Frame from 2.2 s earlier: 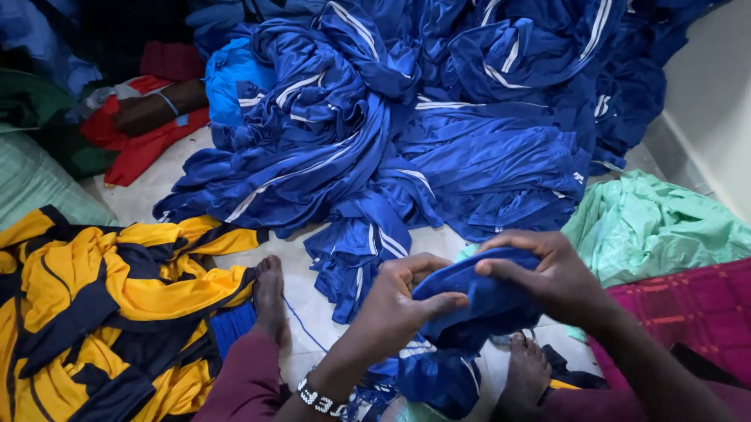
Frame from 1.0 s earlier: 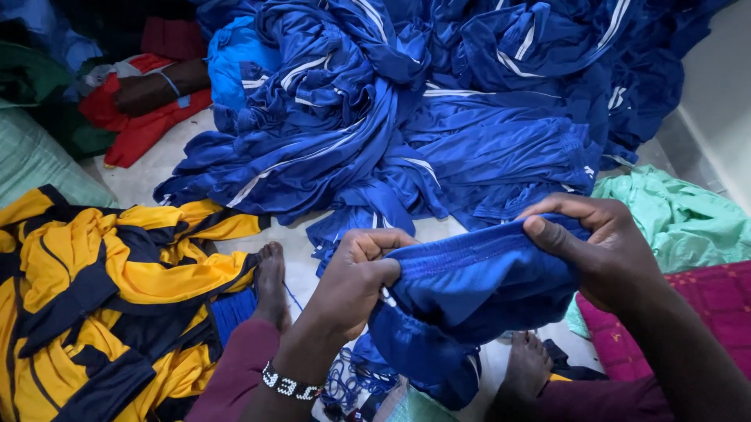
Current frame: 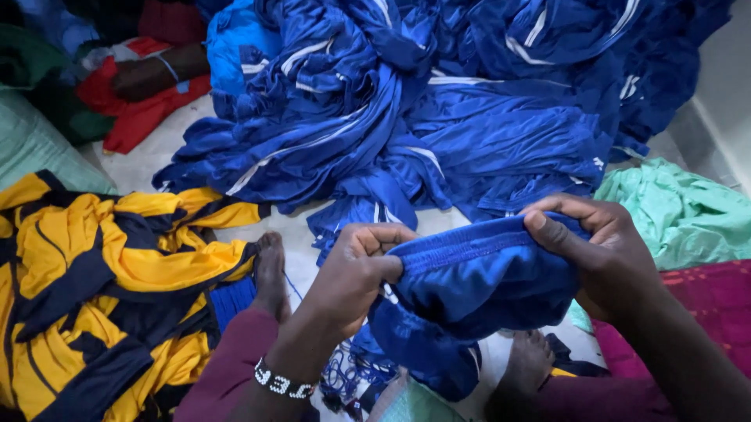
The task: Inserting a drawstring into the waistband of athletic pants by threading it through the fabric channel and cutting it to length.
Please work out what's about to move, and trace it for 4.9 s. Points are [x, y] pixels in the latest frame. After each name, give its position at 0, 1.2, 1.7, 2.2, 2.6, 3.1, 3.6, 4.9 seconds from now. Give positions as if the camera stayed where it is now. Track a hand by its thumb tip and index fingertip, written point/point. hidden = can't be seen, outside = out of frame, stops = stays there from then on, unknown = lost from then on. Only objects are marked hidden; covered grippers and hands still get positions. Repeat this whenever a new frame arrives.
blue athletic pants with white stripes: [469, 295] [475, 284] [494, 282] [508, 292] [502, 299] [502, 300] [505, 301] [510, 302]
left hand: [404, 272]/[428, 256] [403, 251]/[427, 247] [425, 245]/[447, 245] [494, 258]/[490, 245] [472, 258]/[478, 263] [455, 246]/[479, 261] [481, 256]/[482, 272] [480, 276]/[483, 272]
right hand: [531, 223]/[519, 234] [551, 207]/[540, 219] [569, 208]/[554, 223] [558, 227]/[547, 239] [550, 234]/[538, 243] [547, 237]/[536, 246] [544, 237]/[536, 247] [553, 228]/[552, 246]

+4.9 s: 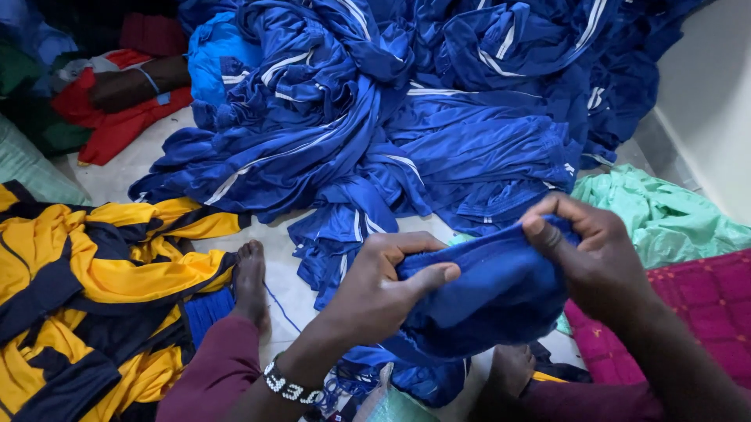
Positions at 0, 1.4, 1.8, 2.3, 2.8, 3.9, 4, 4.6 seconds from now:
blue athletic pants with white stripes: [483, 299] [459, 316] [452, 313] [466, 297] [444, 320] [461, 309] [461, 311] [462, 298]
left hand: [453, 274]/[457, 271] [446, 286]/[444, 286] [446, 279]/[446, 281] [397, 289]/[439, 249] [440, 278]/[446, 286] [453, 277]/[452, 278] [447, 278]/[450, 274] [440, 259]/[446, 288]
right hand: [522, 227]/[522, 245] [466, 281]/[462, 271] [467, 253]/[475, 252] [485, 241]/[487, 244] [440, 259]/[438, 239] [466, 240]/[479, 253] [459, 247]/[473, 266] [502, 235]/[519, 251]

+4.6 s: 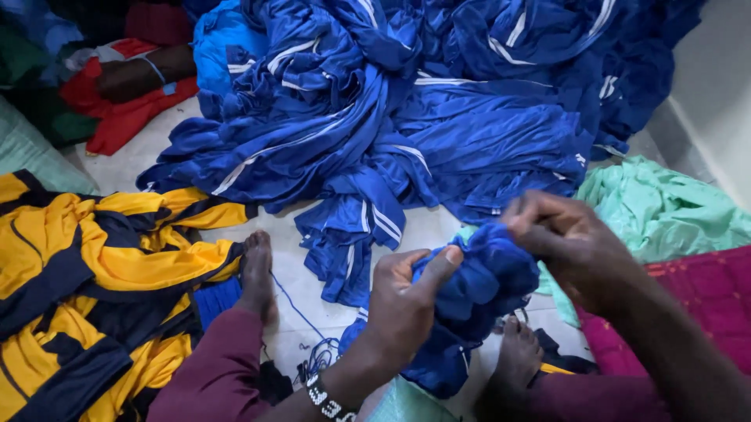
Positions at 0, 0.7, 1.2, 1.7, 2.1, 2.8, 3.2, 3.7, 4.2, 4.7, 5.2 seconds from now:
blue athletic pants with white stripes: [475, 293] [475, 288] [457, 290] [435, 310] [439, 306] [439, 288] [434, 314] [438, 291] [445, 292] [449, 293] [443, 280]
left hand: [453, 253]/[460, 282] [446, 282]/[447, 311] [395, 267]/[418, 291] [421, 271]/[420, 300] [425, 272]/[431, 268] [389, 273]/[420, 245] [440, 265]/[439, 264] [407, 258]/[429, 234] [442, 255]/[445, 239] [441, 244]/[448, 236] [400, 259]/[426, 236]
right hand: [518, 228]/[535, 245] [539, 201]/[542, 192] [571, 217]/[583, 194] [457, 336]/[444, 252] [469, 256]/[468, 266] [483, 217]/[486, 223] [439, 269]/[426, 236] [483, 205]/[493, 216] [465, 208]/[469, 212] [460, 209]/[466, 214] [466, 216]/[483, 217]

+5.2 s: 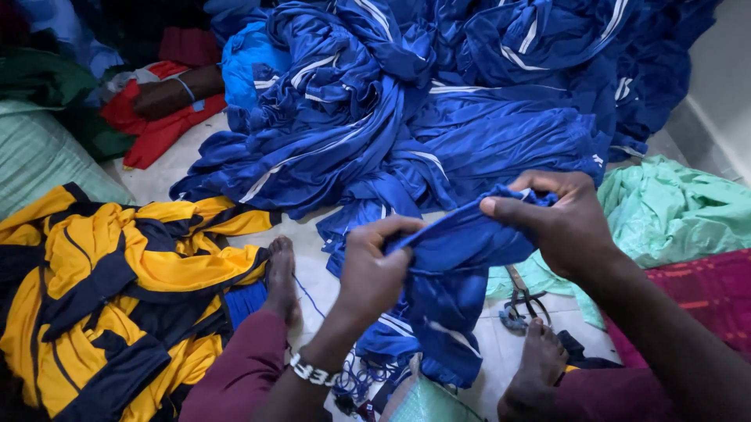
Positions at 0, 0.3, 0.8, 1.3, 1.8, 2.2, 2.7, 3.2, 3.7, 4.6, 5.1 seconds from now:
blue athletic pants with white stripes: [452, 275] [448, 292] [446, 308] [483, 294] [476, 289] [478, 308] [479, 301] [486, 282] [451, 288] [455, 293] [453, 297]
left hand: [411, 256]/[436, 234] [453, 254]/[464, 247] [463, 264]/[455, 255] [456, 263]/[456, 302] [448, 267]/[452, 239] [471, 269]/[463, 264] [456, 278]/[451, 301] [468, 290]/[465, 330] [438, 271]/[439, 281] [432, 274]/[438, 274] [434, 269]/[440, 261]
right hand: [473, 215]/[490, 216] [469, 223]/[481, 230] [474, 220]/[454, 237] [500, 219]/[521, 249] [489, 219]/[505, 243] [470, 229]/[483, 251] [467, 227]/[489, 252] [506, 167]/[518, 216] [460, 255]/[466, 255] [486, 229]/[496, 248] [478, 246]/[464, 240]

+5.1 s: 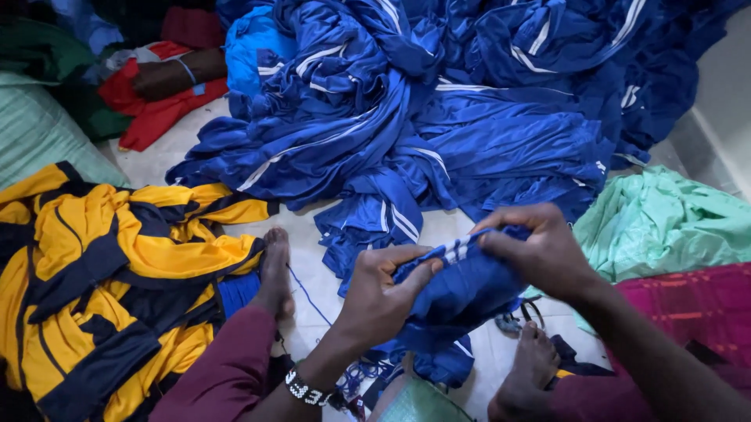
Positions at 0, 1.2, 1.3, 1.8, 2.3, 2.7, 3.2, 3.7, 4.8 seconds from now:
blue athletic pants with white stripes: [455, 299] [455, 313] [459, 312] [472, 306] [478, 309] [481, 313] [477, 297] [485, 290] [476, 305]
left hand: [437, 271]/[443, 263] [452, 283]/[453, 285] [444, 286]/[450, 281] [453, 257]/[441, 300] [483, 289]/[474, 268] [483, 287]/[477, 266] [462, 277]/[454, 310] [448, 284]/[439, 316] [445, 279]/[444, 286]
right hand: [481, 247]/[467, 241] [457, 254]/[467, 267] [451, 250]/[463, 267] [519, 215]/[463, 268] [468, 224]/[488, 265] [465, 228]/[485, 268] [482, 201]/[495, 239] [512, 186]/[528, 221] [487, 204]/[508, 251]

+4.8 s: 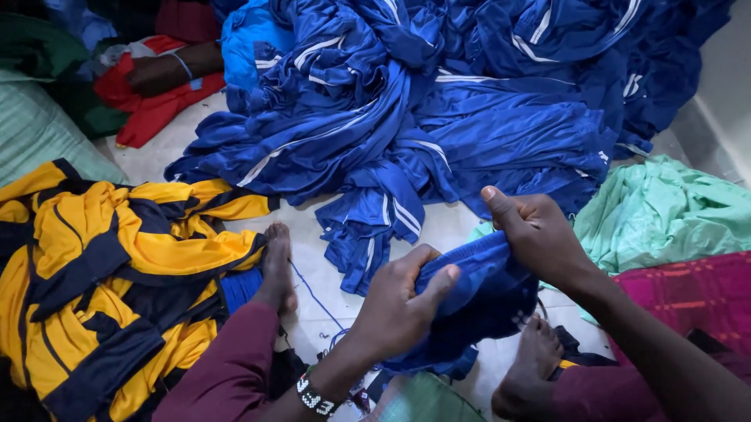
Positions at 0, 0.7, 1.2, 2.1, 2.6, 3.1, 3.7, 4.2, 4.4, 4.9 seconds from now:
blue athletic pants with white stripes: [479, 299] [482, 293] [456, 313] [455, 291] [464, 297] [465, 279] [488, 284] [493, 286] [489, 282] [466, 291]
left hand: [448, 272]/[446, 279] [451, 270]/[444, 303] [438, 283]/[443, 258] [395, 273]/[415, 243] [441, 250]/[447, 243] [453, 239]/[455, 229] [490, 230]/[482, 234] [467, 246]/[476, 274] [464, 242]/[481, 261] [440, 243]/[448, 223]
right hand: [491, 195]/[512, 244] [506, 183]/[535, 234] [452, 276]/[449, 267] [476, 235]/[474, 231] [479, 224]/[486, 237] [490, 216]/[489, 210] [497, 181]/[490, 227] [520, 209]/[533, 244] [521, 202]/[519, 220] [482, 219]/[492, 245]

